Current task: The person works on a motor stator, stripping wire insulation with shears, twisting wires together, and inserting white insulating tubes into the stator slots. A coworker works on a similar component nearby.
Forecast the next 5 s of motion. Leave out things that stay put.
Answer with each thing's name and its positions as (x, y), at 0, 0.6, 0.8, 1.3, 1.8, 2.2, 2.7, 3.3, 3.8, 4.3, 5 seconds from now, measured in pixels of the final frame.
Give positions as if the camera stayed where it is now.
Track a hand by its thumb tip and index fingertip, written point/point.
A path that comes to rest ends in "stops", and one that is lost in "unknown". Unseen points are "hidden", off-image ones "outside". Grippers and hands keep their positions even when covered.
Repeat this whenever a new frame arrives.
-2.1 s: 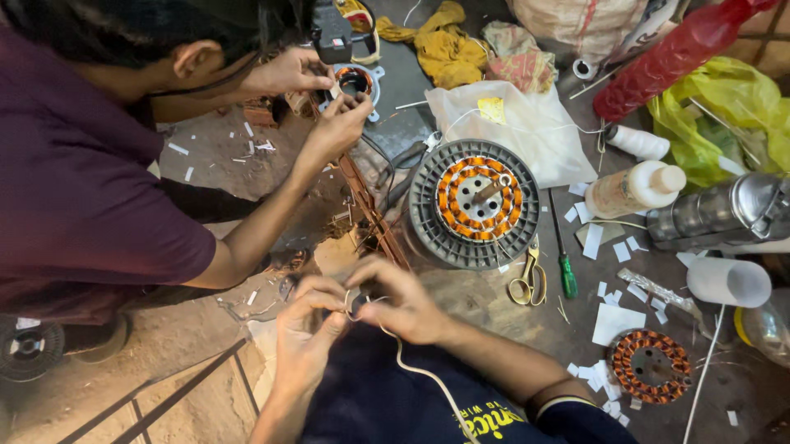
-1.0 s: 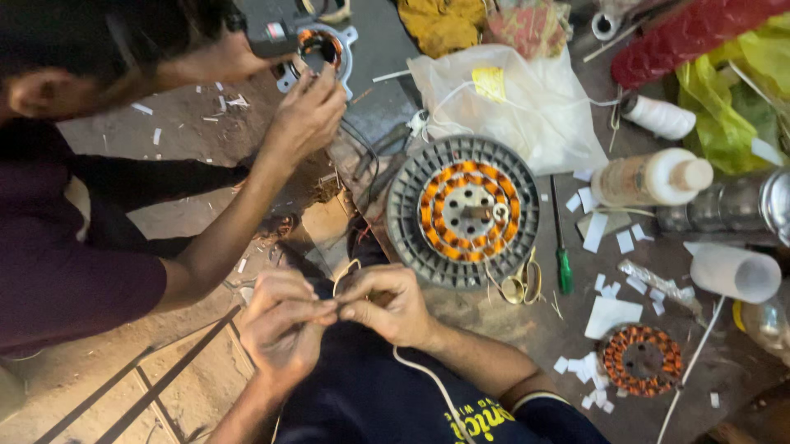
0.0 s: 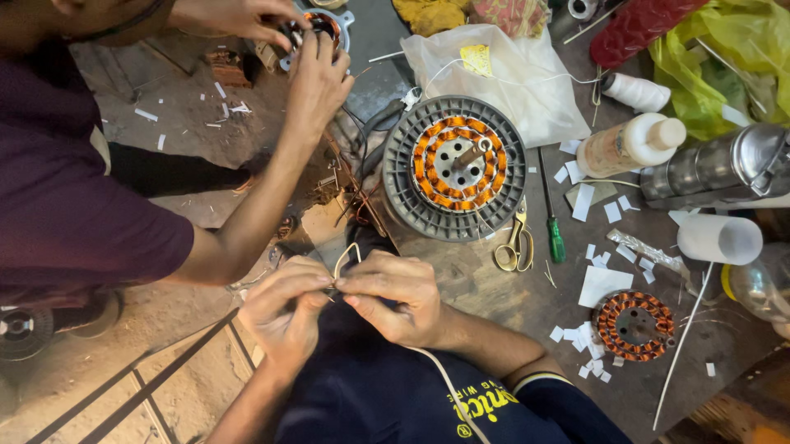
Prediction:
large copper-wound stator with steel shaft: (458, 164) (458, 164) (458, 164) (442, 181) (301, 277) (292, 276) (304, 277) (314, 283) (322, 272) (311, 256) (361, 208)
red and black lead wire: (333, 290) (429, 229) (446, 168) (468, 189) (416, 221) (426, 217) (382, 225) (406, 234) (412, 224) (451, 162) (504, 102)
brass-handled shears: (516, 241) (516, 241) (516, 241) (516, 241) (516, 241) (516, 241) (516, 241) (516, 241) (516, 241) (516, 241) (527, 282)
left hand: (332, 291)/(326, 278) (327, 293)/(336, 260) (342, 278)/(338, 258) (359, 283)/(333, 217) (309, 367)/(325, 235) (290, 381)/(322, 246) (312, 378)/(326, 249) (328, 368)/(291, 222) (319, 341)/(313, 220) (315, 290)/(330, 219) (367, 284)/(369, 183)
right hand: (350, 297)/(346, 285) (467, 228)/(461, 216) (480, 176)/(467, 161) (508, 184)/(497, 176) (451, 210)/(436, 195) (447, 189)/(444, 182) (411, 224)/(400, 222) (451, 221)/(412, 223) (437, 225)/(417, 212) (595, 143)/(609, 123) (536, 217)/(551, 193)

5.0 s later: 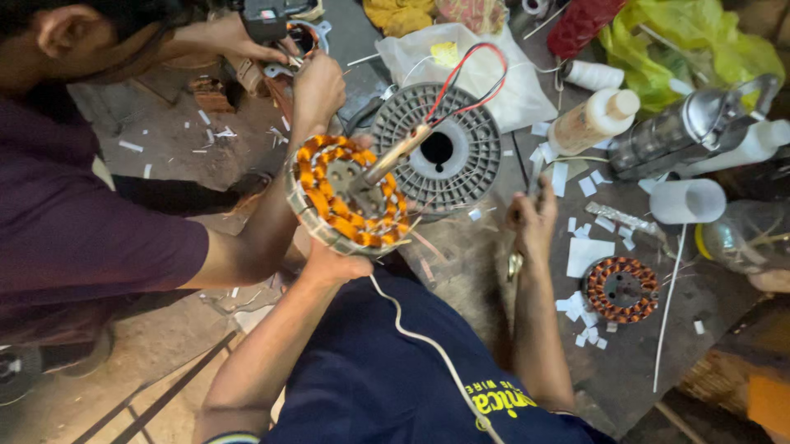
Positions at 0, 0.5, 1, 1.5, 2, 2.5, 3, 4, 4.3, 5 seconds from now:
large copper-wound stator with steel shaft: (351, 194) (358, 180) (367, 191) (375, 196) (403, 176) (417, 148) (430, 150) (431, 149) (436, 144) (434, 142)
red and black lead wire: (473, 79) (483, 65) (484, 74) (508, 103) (536, 106) (540, 98) (478, 103) (468, 96) (466, 114) (460, 104)
brass-handled shears: (515, 257) (506, 226) (507, 214) (496, 213) (523, 219) (490, 246) stops
left hand: (365, 262)/(355, 172) (389, 259)/(375, 172) (413, 262)/(375, 177) (405, 251)/(360, 151) (384, 215)/(416, 150) (394, 180)/(435, 138) (418, 189)/(419, 126) (424, 152)/(424, 134) stops
right hand: (516, 194)/(526, 171) (479, 227)/(501, 200) (463, 223)/(492, 193) (452, 218)/(481, 193) (490, 218)/(506, 212) (478, 149)/(479, 129) (428, 109)/(440, 122) (420, 116)/(433, 112) (454, 110)/(453, 101) (460, 110)/(454, 100)

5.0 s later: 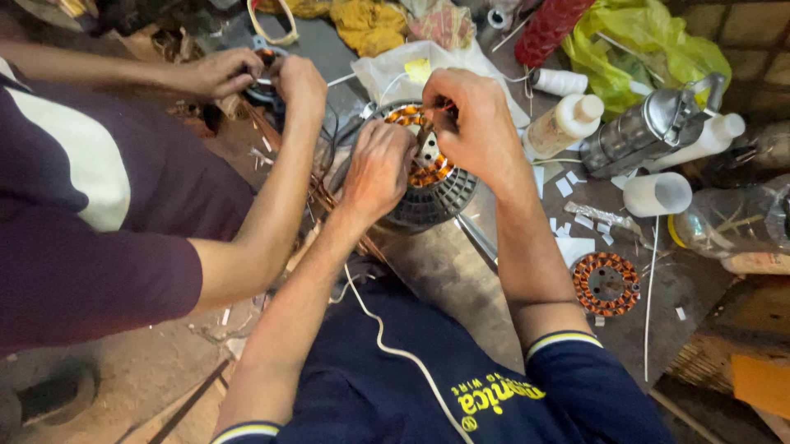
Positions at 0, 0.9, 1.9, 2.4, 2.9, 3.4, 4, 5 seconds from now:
red and black lead wire: (441, 109) (434, 112) (417, 123) (423, 141) stops
left hand: (407, 155)/(408, 147) (401, 160)/(408, 149) (400, 160)/(405, 149) (415, 156)/(408, 151) (410, 188)/(399, 113) (424, 190)/(391, 118) (395, 182)/(405, 160) (416, 162)/(406, 156)
right hand: (441, 115)/(435, 105) (430, 129)/(430, 112) (429, 124)/(429, 117) (417, 172)/(420, 158) (415, 161)/(419, 158) (416, 166)/(421, 164) (417, 168)/(423, 167) (424, 176)/(427, 167)

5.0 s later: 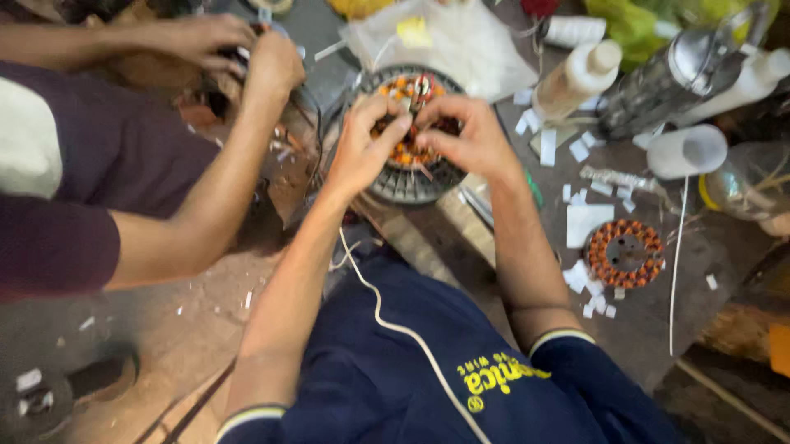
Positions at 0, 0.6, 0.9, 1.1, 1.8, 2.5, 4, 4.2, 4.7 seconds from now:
red and black lead wire: (417, 105) (420, 100) (416, 96) (423, 103) (418, 97) (427, 119) (451, 111) (454, 114) (440, 132)
left hand: (410, 127)/(401, 122) (417, 133)/(406, 129) (413, 135)/(405, 130) (409, 150)/(404, 142) (411, 137)/(401, 133) (413, 167)/(402, 160) (237, 76)/(190, 60) (324, 111)/(305, 86) (432, 149)/(433, 109)
right hand: (420, 141)/(423, 132) (434, 113)/(433, 101) (441, 115)/(438, 99) (450, 118)/(446, 103) (421, 125)/(428, 110) (442, 119)/(445, 112) (453, 118)/(451, 116) (455, 122)/(459, 117) (450, 140)/(454, 136)

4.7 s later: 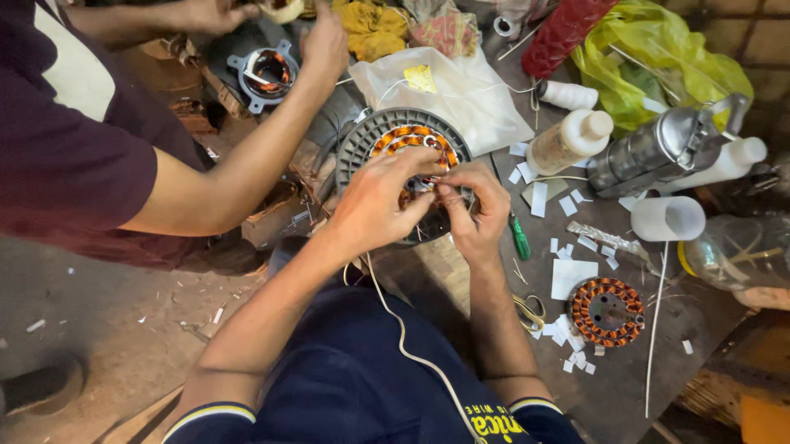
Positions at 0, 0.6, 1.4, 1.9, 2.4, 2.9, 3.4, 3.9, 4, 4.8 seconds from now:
red and black lead wire: (434, 176) (444, 164) (434, 152) (430, 157) (433, 162) (434, 165) (438, 161) (432, 160) (430, 161) (437, 145)
left hand: (425, 193)/(429, 154) (433, 184)/(434, 173) (400, 156)/(398, 159) (399, 150)/(398, 154) (406, 178)/(410, 162) (407, 181)/(407, 174) (425, 190)/(430, 168) (392, 174)/(402, 169) (392, 167)/(400, 160) (392, 182)/(424, 155)
right hand: (445, 185)/(450, 182) (456, 168)/(485, 164) (450, 185)/(454, 160) (432, 180)/(435, 171) (436, 182)/(441, 173) (443, 179)/(446, 171) (446, 176)/(451, 168) (451, 158)/(454, 155) (448, 158)/(451, 155) (438, 159)/(440, 156)

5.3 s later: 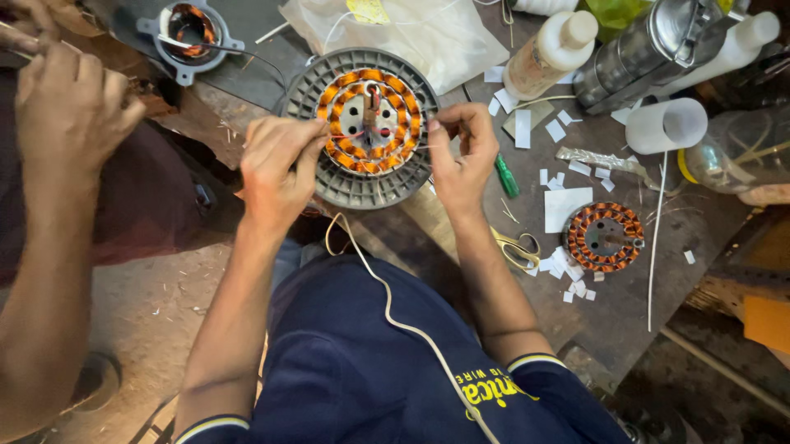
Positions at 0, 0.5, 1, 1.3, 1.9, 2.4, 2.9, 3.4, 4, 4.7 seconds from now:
red and black lead wire: (374, 133) (359, 138) (363, 129) (370, 125) (373, 118) (352, 116) stops
brass-handled shears: (509, 245) (509, 245) (509, 245) (509, 245) (509, 245) (509, 245) (509, 245) (509, 245) (509, 245) (471, 264)
thin cream insulating tube: (547, 99) (547, 99) (547, 99) (547, 99) (547, 99) (547, 99) (547, 99) (475, 155) (430, 187) (427, 158)
left hand: (322, 137)/(320, 124) (303, 160)/(300, 155) (287, 132)/(288, 122) (305, 154)/(298, 119) (391, 135)/(391, 124) (380, 112)/(378, 63) (355, 197)/(276, 114) (360, 176)/(281, 111) (375, 212)/(382, 219) (377, 205)/(385, 205)
right hand: (431, 124)/(438, 117) (386, 164)/(384, 148) (410, 132)/(414, 128) (415, 126)/(421, 121) (415, 122)/(423, 121) (525, 106)/(516, 107) (553, 89)/(553, 79) (464, 189)/(459, 180) (492, 202)/(494, 182) (489, 284)/(484, 275)

